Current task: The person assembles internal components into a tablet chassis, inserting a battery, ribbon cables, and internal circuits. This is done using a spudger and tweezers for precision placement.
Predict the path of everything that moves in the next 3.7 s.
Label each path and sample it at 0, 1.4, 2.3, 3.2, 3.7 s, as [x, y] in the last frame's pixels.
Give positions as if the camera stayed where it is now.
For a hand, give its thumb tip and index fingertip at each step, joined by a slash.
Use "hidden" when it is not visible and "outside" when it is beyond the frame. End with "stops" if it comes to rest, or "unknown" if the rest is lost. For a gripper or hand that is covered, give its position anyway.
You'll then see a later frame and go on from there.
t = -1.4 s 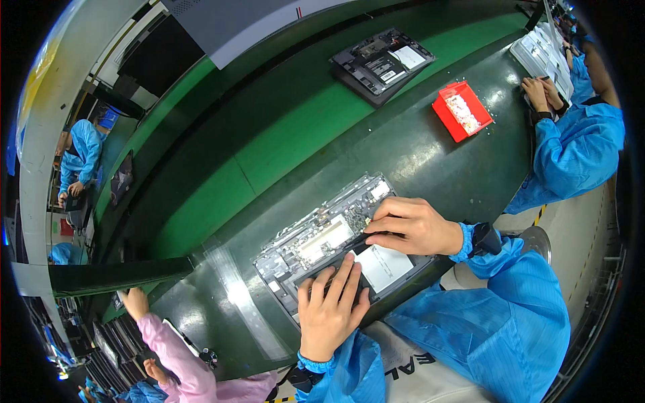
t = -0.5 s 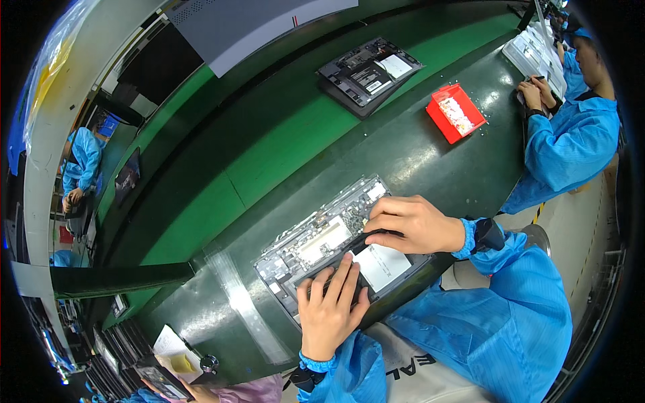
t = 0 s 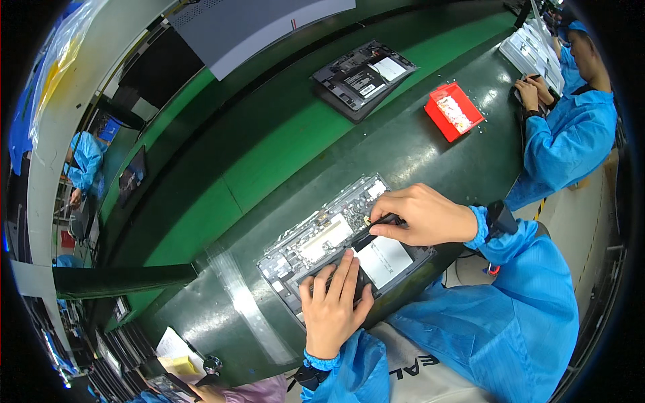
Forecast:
black tweezers: [384, 220] [341, 218] hidden [429, 288] [406, 297]
left hand: [361, 288]/[356, 262] [364, 286]/[354, 260] [364, 296]/[348, 264] [387, 323]/[385, 311] [391, 322]/[387, 303]
right hand: [376, 231]/[382, 218] [351, 241]/[346, 211] [355, 257]/[345, 250] [414, 303]/[413, 293] [399, 303]/[395, 293]

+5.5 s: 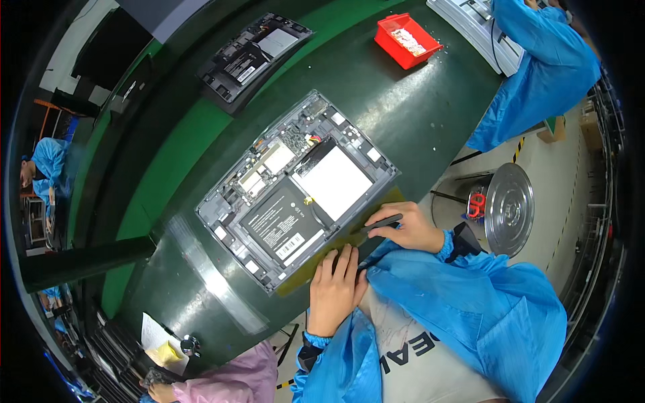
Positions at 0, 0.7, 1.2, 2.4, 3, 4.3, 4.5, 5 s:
black tweezers: [382, 223] [404, 213] [291, 98] [348, 115] [348, 92] [404, 108] [388, 137] [386, 162]
open tablet chassis with battery: [256, 56] [256, 56] [256, 56] [256, 56] [281, 27] [220, 143] [282, 187] [292, 196]
small piece of yellow tape: hidden [342, 250] [298, 141] hidden hidden hidden hidden hidden
left hand: [359, 274]/[351, 253] [357, 282]/[356, 265] [327, 190]/[311, 159] [212, 255]/[174, 236] [228, 34]/[224, 30] [166, 210]/[148, 201] [232, 258]/[204, 247] [262, 270]/[223, 259]
right hand: [370, 237]/[368, 226] [403, 229]/[399, 210] [290, 98]/[278, 49] [345, 110]/[325, 100] [351, 80]/[339, 73] [407, 97]/[387, 83] [391, 129]/[368, 115] [391, 155]/[373, 141]

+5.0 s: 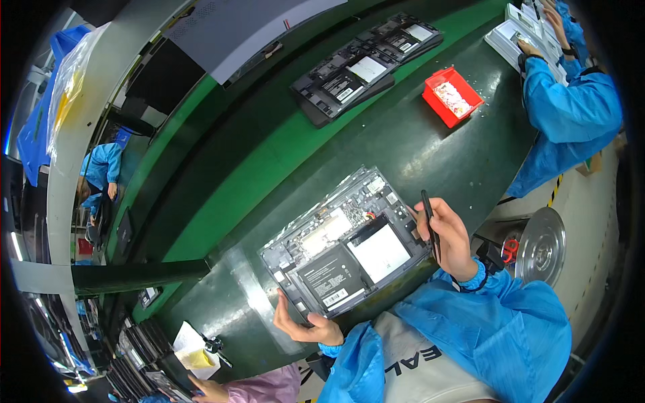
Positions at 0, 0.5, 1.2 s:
black tweezers: [430, 224] [397, 218] hidden
left hand: [312, 309]/[276, 294] [360, 275]/[355, 254] [360, 278]/[358, 256]
right hand: [435, 217]/[420, 203] [393, 227]/[396, 211] [377, 235]/[370, 223]

